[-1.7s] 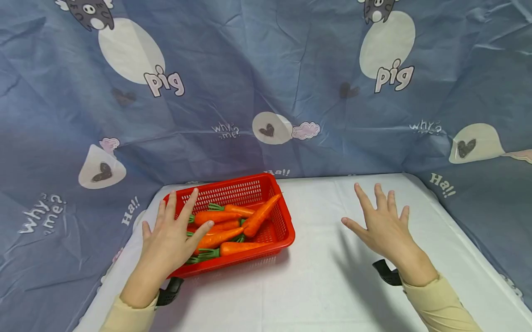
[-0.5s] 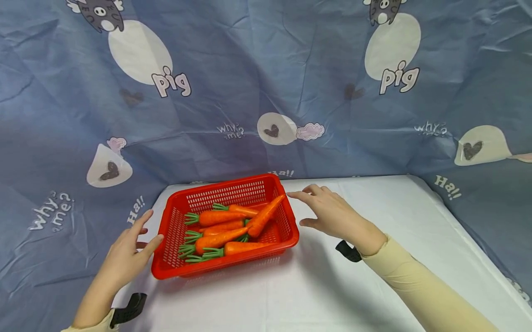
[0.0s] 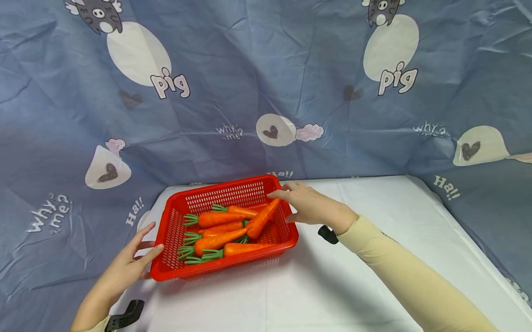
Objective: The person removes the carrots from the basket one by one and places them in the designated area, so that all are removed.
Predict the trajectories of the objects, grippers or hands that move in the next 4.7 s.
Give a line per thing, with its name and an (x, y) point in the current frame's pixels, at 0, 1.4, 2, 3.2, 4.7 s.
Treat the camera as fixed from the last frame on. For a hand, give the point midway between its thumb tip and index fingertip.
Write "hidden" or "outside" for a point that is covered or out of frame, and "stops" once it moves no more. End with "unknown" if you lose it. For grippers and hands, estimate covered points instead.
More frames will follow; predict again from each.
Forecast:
orange toy carrot with green top: (263, 218) (262, 219) (262, 220) (271, 214) (283, 205)
right hand: (272, 210) (258, 211) (261, 214) (271, 205) (287, 209)

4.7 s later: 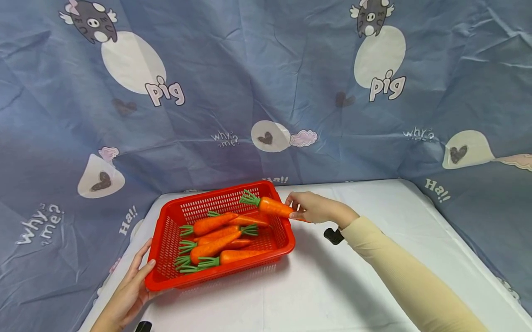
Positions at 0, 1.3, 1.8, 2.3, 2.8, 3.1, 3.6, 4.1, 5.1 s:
orange toy carrot with green top: (278, 209) (306, 211) (314, 215) (314, 219) (316, 221) (314, 224) (315, 222) (318, 219) (309, 219)
left hand: (148, 248) (148, 251) (148, 257) stops
right hand: (283, 214) (306, 219) (315, 223) stops

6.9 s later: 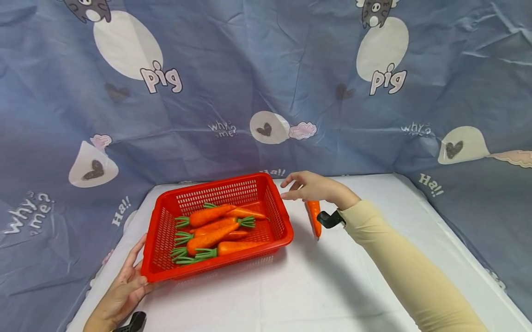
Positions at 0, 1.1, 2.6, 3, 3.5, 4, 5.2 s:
right hand: (277, 193) (237, 206) (210, 232) (208, 237) (207, 238) (209, 238) (213, 234)

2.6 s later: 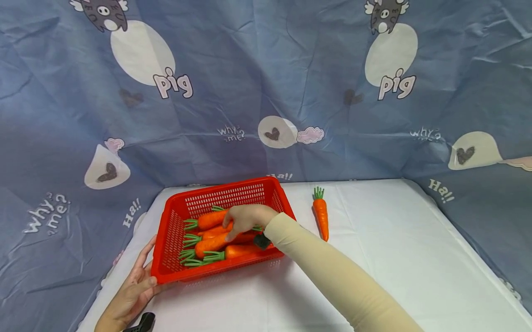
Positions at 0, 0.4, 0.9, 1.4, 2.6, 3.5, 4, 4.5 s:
orange toy carrot with green top: (216, 243) (216, 243) (216, 243) (217, 243) (220, 239) (230, 220) (238, 211) (245, 204)
right hand: (218, 235) (216, 239) (215, 240) (217, 240) (221, 236) (232, 223) (238, 216) (243, 212)

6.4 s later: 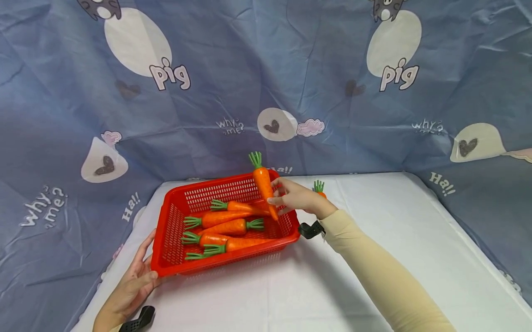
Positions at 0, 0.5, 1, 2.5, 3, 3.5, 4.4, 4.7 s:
orange toy carrot with green top: (266, 189) (275, 188) (282, 188) (302, 189) (312, 191) (322, 194) (337, 199) (337, 203)
right hand: (263, 195) (271, 194) (277, 194) (298, 194) (306, 196) (317, 199) (332, 203) (333, 206)

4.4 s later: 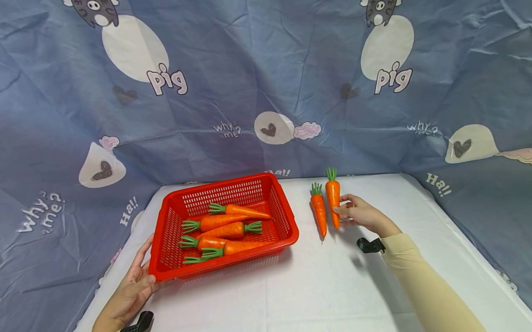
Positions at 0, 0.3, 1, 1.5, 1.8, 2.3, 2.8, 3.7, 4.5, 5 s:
orange toy carrot with green top: (334, 201) (334, 205) (334, 214) (334, 215) (333, 215) (331, 216) (332, 216) (328, 223) stops
right hand: (329, 205) (330, 208) (330, 216) (330, 218) (329, 219) (328, 219) (328, 217) (330, 205) (296, 192) (265, 189)

